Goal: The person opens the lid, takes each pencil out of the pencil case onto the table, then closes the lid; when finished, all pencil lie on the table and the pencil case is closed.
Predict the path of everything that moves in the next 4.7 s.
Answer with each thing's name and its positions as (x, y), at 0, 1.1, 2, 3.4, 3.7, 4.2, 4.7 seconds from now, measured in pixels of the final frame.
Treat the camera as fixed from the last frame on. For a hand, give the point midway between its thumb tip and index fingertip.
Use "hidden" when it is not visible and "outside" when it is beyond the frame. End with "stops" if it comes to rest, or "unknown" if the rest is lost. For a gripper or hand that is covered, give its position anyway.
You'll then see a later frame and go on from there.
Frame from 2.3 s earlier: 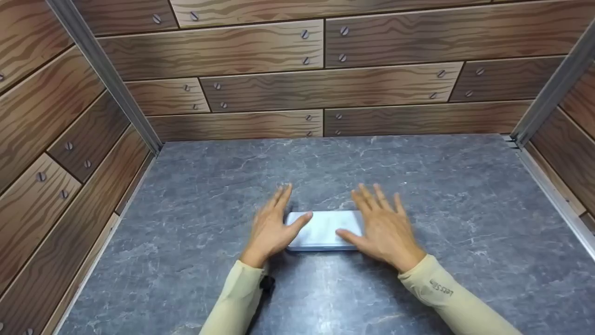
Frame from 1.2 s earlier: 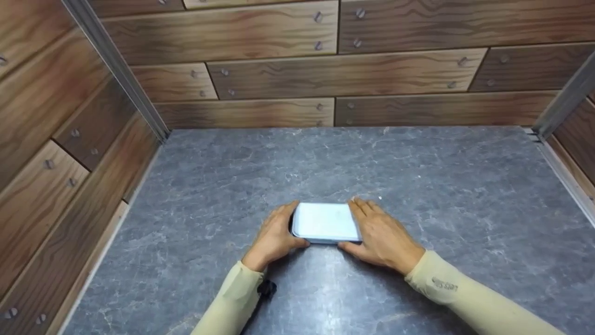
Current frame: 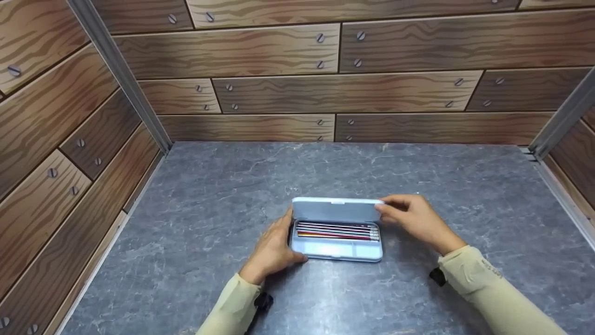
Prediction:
red pencil: hidden hidden hidden (398, 202) (401, 218) (399, 240) (399, 241)
right hand: (381, 208) (360, 214) (356, 234) (407, 219) (411, 235) (407, 255) (405, 253)

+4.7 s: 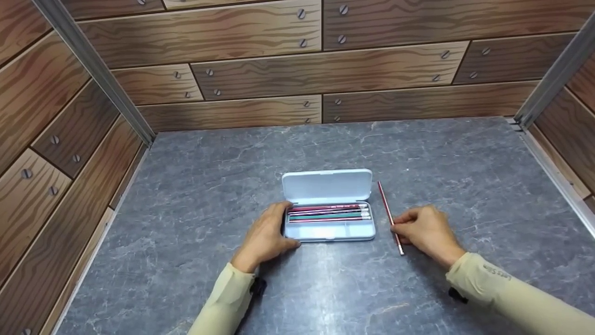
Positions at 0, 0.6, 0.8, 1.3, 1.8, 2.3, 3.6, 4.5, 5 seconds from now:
green pencil: hidden hidden hidden hidden hidden (330, 210) (342, 198) (402, 206) (398, 214)
right hand: (397, 229) (371, 198) (355, 204) (352, 215) (352, 216) (351, 217) (369, 210) (414, 218) (406, 228)

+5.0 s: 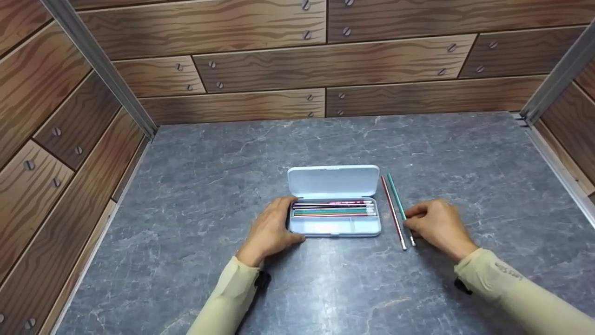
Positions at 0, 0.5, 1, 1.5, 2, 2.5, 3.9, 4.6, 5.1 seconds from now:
black pencil: hidden hidden (331, 206) (332, 206) (333, 207) (340, 188) (414, 208) (406, 209) (406, 207)
right hand: (409, 223) (405, 209) (359, 201) (353, 210) (353, 211) (364, 196) (424, 216) (415, 220) (386, 197)

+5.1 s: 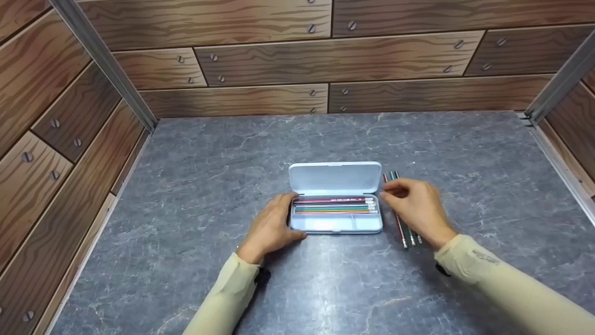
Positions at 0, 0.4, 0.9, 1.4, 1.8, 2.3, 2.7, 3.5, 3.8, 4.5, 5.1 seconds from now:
red pencil: hidden hidden hidden hidden hidden (332, 207) (332, 206) (365, 189) (388, 184) (419, 191) (417, 207)
right hand: (388, 195) (359, 207) (356, 215) (356, 211) (354, 209) (355, 215) (355, 214) (387, 204) (402, 198) (428, 204) (423, 219)

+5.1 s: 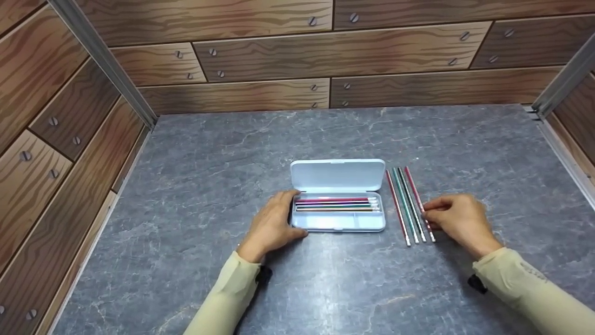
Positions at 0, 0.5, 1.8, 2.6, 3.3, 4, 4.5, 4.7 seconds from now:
yellow pencil: (337, 209) (337, 209) (337, 209) (337, 209) (337, 209) (336, 208) (345, 199) (358, 195)
right hand: (427, 216) (425, 216) (357, 203) (354, 215) (358, 208) (358, 213) (368, 210) (381, 208)

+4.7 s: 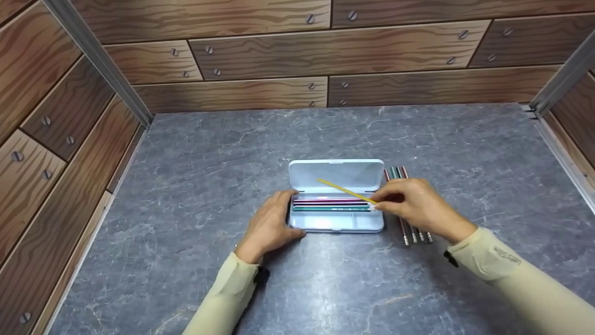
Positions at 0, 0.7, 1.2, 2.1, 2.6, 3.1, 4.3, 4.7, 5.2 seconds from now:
yellow pencil: (356, 195) (420, 174) (432, 194) (424, 202) stops
right hand: (379, 208) (432, 191) (439, 207) (430, 217) (429, 219) (416, 201) (353, 213) stops

